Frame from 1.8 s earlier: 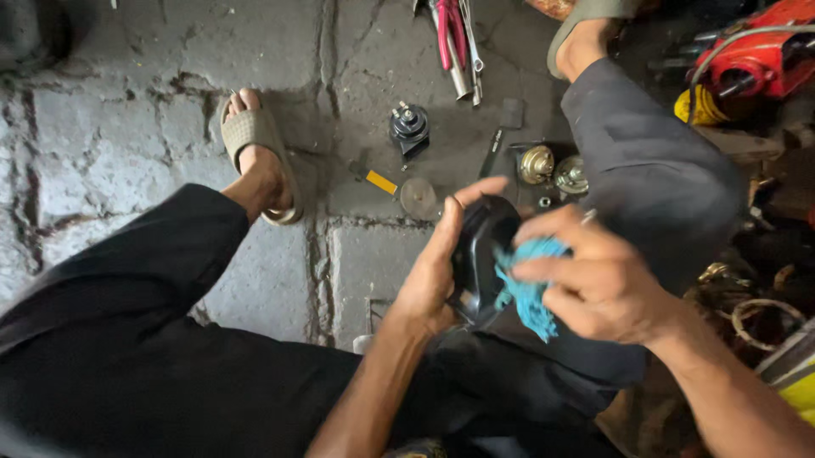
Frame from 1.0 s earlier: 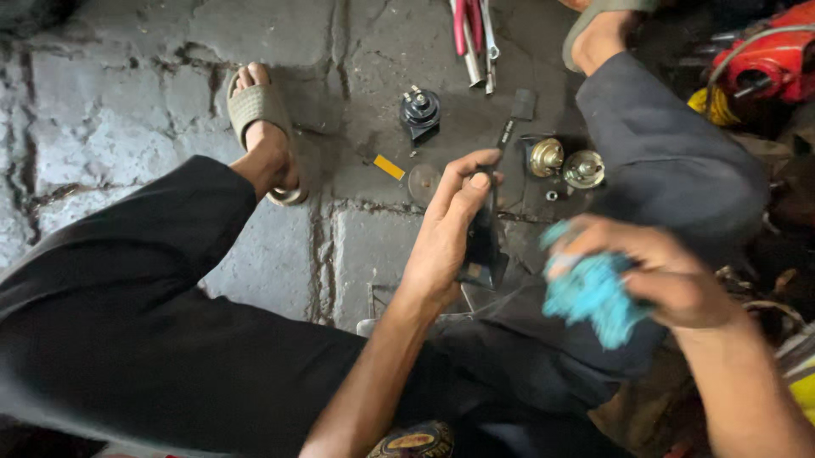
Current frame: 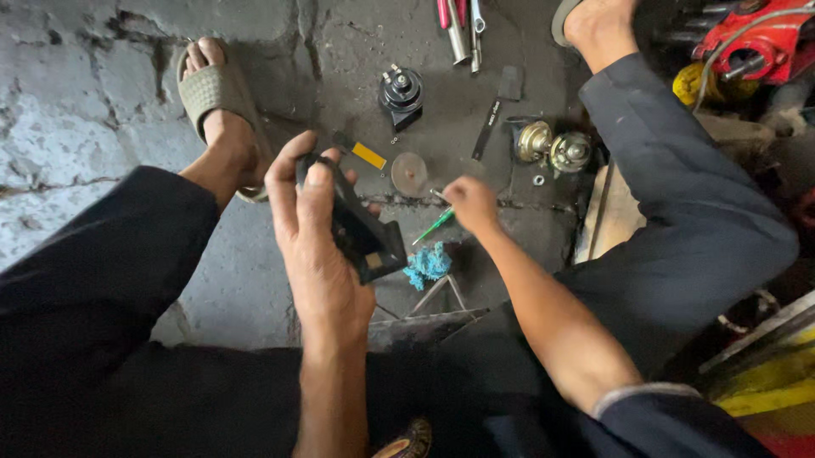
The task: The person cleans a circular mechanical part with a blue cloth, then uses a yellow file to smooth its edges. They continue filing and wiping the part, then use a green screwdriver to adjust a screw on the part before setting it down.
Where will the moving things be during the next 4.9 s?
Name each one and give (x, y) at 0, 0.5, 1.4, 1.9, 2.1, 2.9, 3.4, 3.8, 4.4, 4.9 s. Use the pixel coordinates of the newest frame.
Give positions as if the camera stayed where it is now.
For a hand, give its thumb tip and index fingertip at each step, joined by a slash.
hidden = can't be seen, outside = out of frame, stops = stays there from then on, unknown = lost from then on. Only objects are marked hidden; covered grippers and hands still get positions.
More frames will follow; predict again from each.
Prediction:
black round horn housing: (353, 219) (320, 178) (324, 244) (354, 292) (360, 288) (356, 291) (369, 288) (377, 292) stops
yellow and black flat file: (360, 151) (360, 151) (459, 107) (428, 188) (429, 190) (413, 201) (417, 211) (463, 167) (425, 209) (423, 222)
left hand: (317, 171)/(309, 138) (277, 134)/(277, 117) (287, 198)/(272, 182) (329, 244)/(325, 222) (330, 239)/(329, 220) (325, 250)/(326, 229) (339, 246)/(334, 226) (350, 241)/(338, 221) (356, 236)/(352, 222) (352, 240)/(354, 226)
right hand: (429, 174)/(432, 173) (355, 100)/(352, 89) (393, 152)/(383, 143) (403, 306)/(400, 283) (404, 306)/(404, 287) (396, 315)/(394, 299) (403, 314)/(406, 309) (432, 297)/(418, 276) (411, 311)/(420, 295) (413, 332)/(420, 313)

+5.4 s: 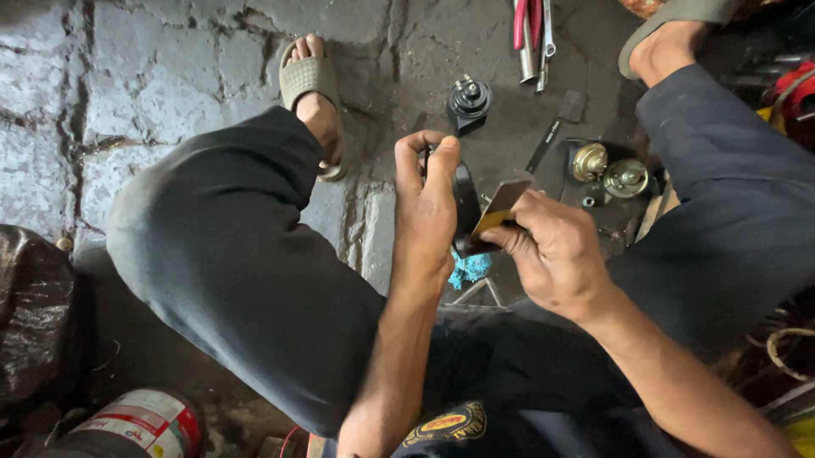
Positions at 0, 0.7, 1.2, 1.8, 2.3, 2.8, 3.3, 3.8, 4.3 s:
yellow and black flat file: (498, 211) (491, 196) (488, 198) (494, 187) (472, 197) (480, 194) (474, 180) (482, 186) (481, 190)
left hand: (447, 143)/(448, 140) (447, 146)/(444, 139) (439, 144)/(436, 138) (434, 143)/(431, 137) (435, 147)/(433, 143) stops
right hand: (482, 231)/(490, 220) (489, 230)/(489, 216) (487, 222)/(488, 207) (488, 208)/(498, 200) (476, 222)/(481, 208) (479, 228)/(490, 214) (481, 211)/(486, 195) (484, 205)/(499, 189) (480, 225)/(490, 215)

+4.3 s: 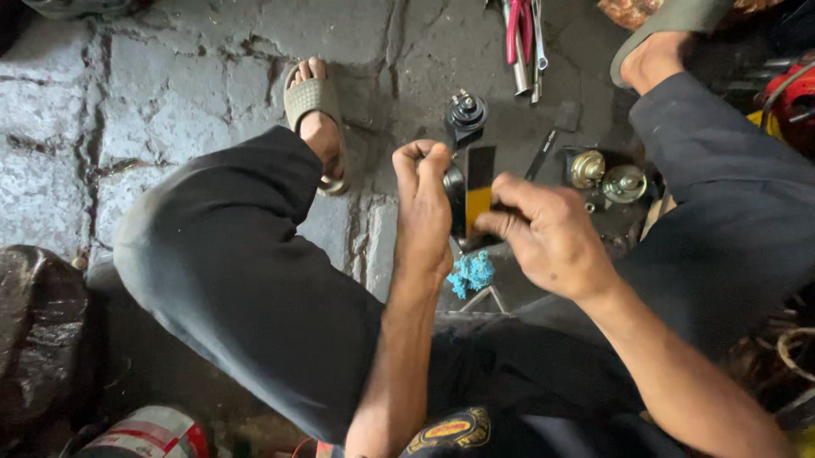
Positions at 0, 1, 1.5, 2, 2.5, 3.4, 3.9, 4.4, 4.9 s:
black round horn housing: (455, 198) (468, 202) (499, 199) (487, 180) (485, 178) (490, 173) (494, 184) (498, 193) (495, 194)
yellow and black flat file: (479, 190) (514, 168) (688, 153) (587, 301) (597, 244) (597, 300) (626, 297) (599, 285) (606, 287)
left hand: (434, 152)/(434, 148) (447, 155)/(456, 148) (446, 149)/(494, 113) (416, 160)/(473, 128) (405, 154)/(460, 116) (466, 171)/(424, 135) (445, 168)/(438, 133) (438, 182)/(449, 142) (436, 195)/(449, 139)
right hand: (480, 223)/(488, 213) (511, 211)/(506, 208) (646, 188)/(635, 189) (551, 271)/(564, 247) (562, 265)/(557, 253) (539, 291)/(561, 284) (570, 295)/(570, 278) (545, 265)/(549, 247) (548, 266)/(550, 259)

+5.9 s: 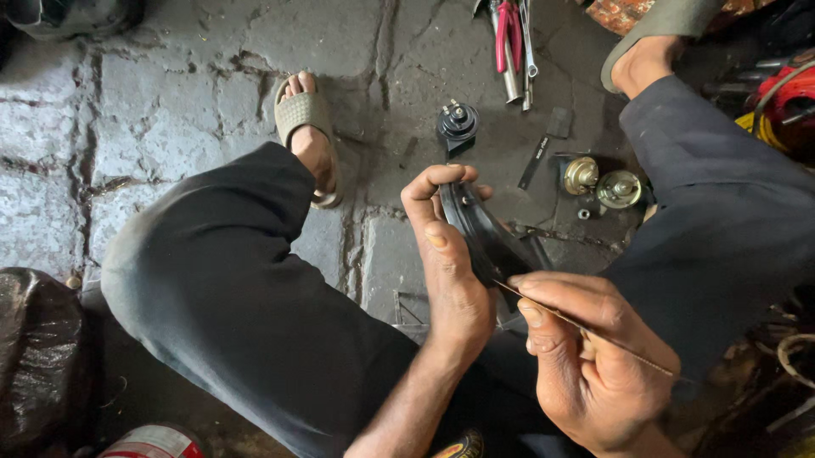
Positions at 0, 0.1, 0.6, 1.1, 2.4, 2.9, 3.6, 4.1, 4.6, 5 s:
black round horn housing: (486, 239) (486, 241) (493, 250) (503, 251) (501, 259) (501, 258) (494, 257) stops
yellow and black flat file: (586, 328) (588, 332) (600, 332) (613, 317) (569, 267) (570, 270) (517, 249) (515, 250) (540, 250) (525, 253)
left hand: (433, 236)/(454, 174) (434, 233)/(457, 173) (465, 213)/(472, 180) (484, 216)/(492, 184) (464, 192)/(488, 185) (465, 193)/(491, 187) (468, 190)/(481, 192) (471, 191)/(487, 195) (467, 193)/(489, 193) (465, 194)/(483, 199)
right hand: (526, 304)/(530, 297) (528, 300)/(534, 286) (527, 299)/(534, 290) (546, 299)/(557, 297) (532, 289)/(531, 272) (530, 288)/(533, 268) (516, 292)/(530, 283) (519, 301)/(523, 292) (527, 290)/(541, 276) (518, 301)/(530, 285)

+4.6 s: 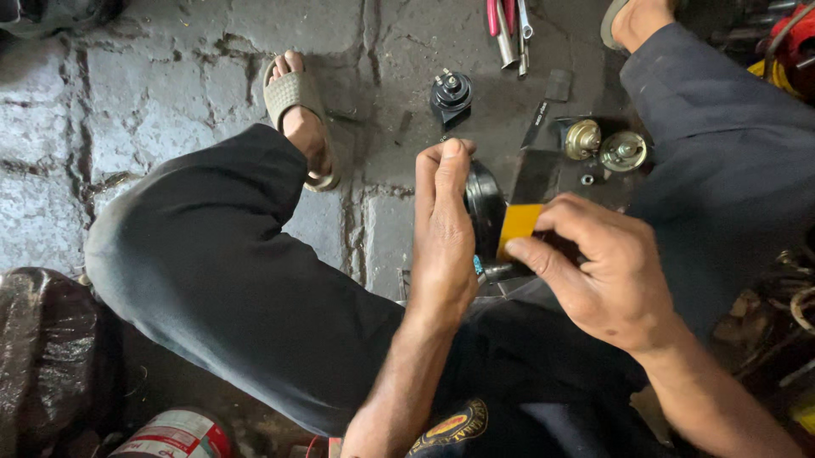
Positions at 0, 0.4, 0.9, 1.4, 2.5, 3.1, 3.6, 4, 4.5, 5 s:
black round horn housing: (484, 214) (481, 220) (481, 217) (479, 221) (529, 35) (539, 73) (568, 33) (542, 26) (515, 2) outside
yellow and black flat file: (526, 205) (512, 210) (513, 209) (507, 213) outside outside outside outside outside outside
left hand: (449, 152)/(474, 153) (448, 153)/(468, 159) (448, 154)/(465, 157) (446, 159)/(461, 160) outside (480, 20)/(514, 40) outside outside outside outside
right hand: (515, 247)/(529, 232) (506, 259)/(519, 241) (510, 246)/(530, 226) (508, 257)/(526, 236) outside outside outside outside (570, 7)/(571, 3) (552, 27)/(551, 29)

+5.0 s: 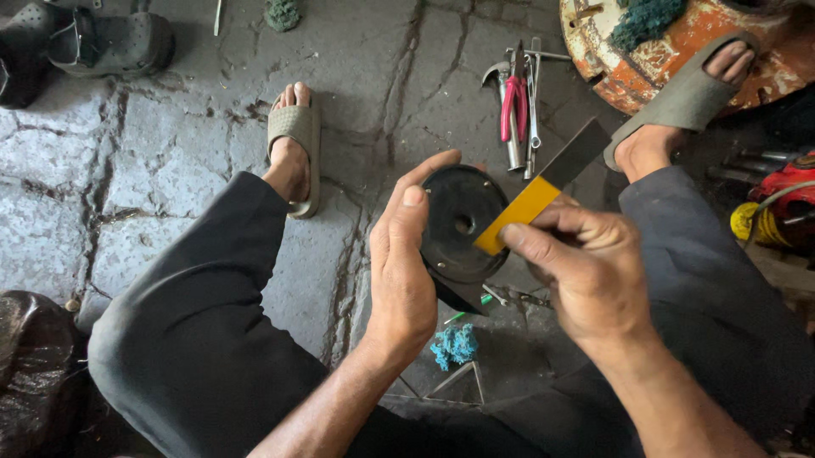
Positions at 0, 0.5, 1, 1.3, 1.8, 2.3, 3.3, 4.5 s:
black round horn housing: (463, 226) (459, 224) (449, 223) (448, 224) (442, 226) (444, 229) (445, 234) (443, 236)
yellow and black flat file: (545, 186) (546, 180) (538, 182) (538, 177) (532, 185) (532, 198) (536, 201) (535, 210)
left hand: (408, 190)/(454, 159) (401, 189)/(447, 158) (396, 196)/(430, 161) (396, 197)/(428, 161) (392, 200)/(419, 163) (391, 204)/(418, 166) (397, 215)/(416, 173) (391, 217)/(414, 171)
right hand: (517, 233)/(516, 233) (510, 229)/(510, 231) (502, 231)/(500, 231) (504, 226)/(500, 221) (495, 235)/(492, 232) (493, 236)/(494, 238) (490, 239)/(493, 242) (488, 243)/(489, 245)

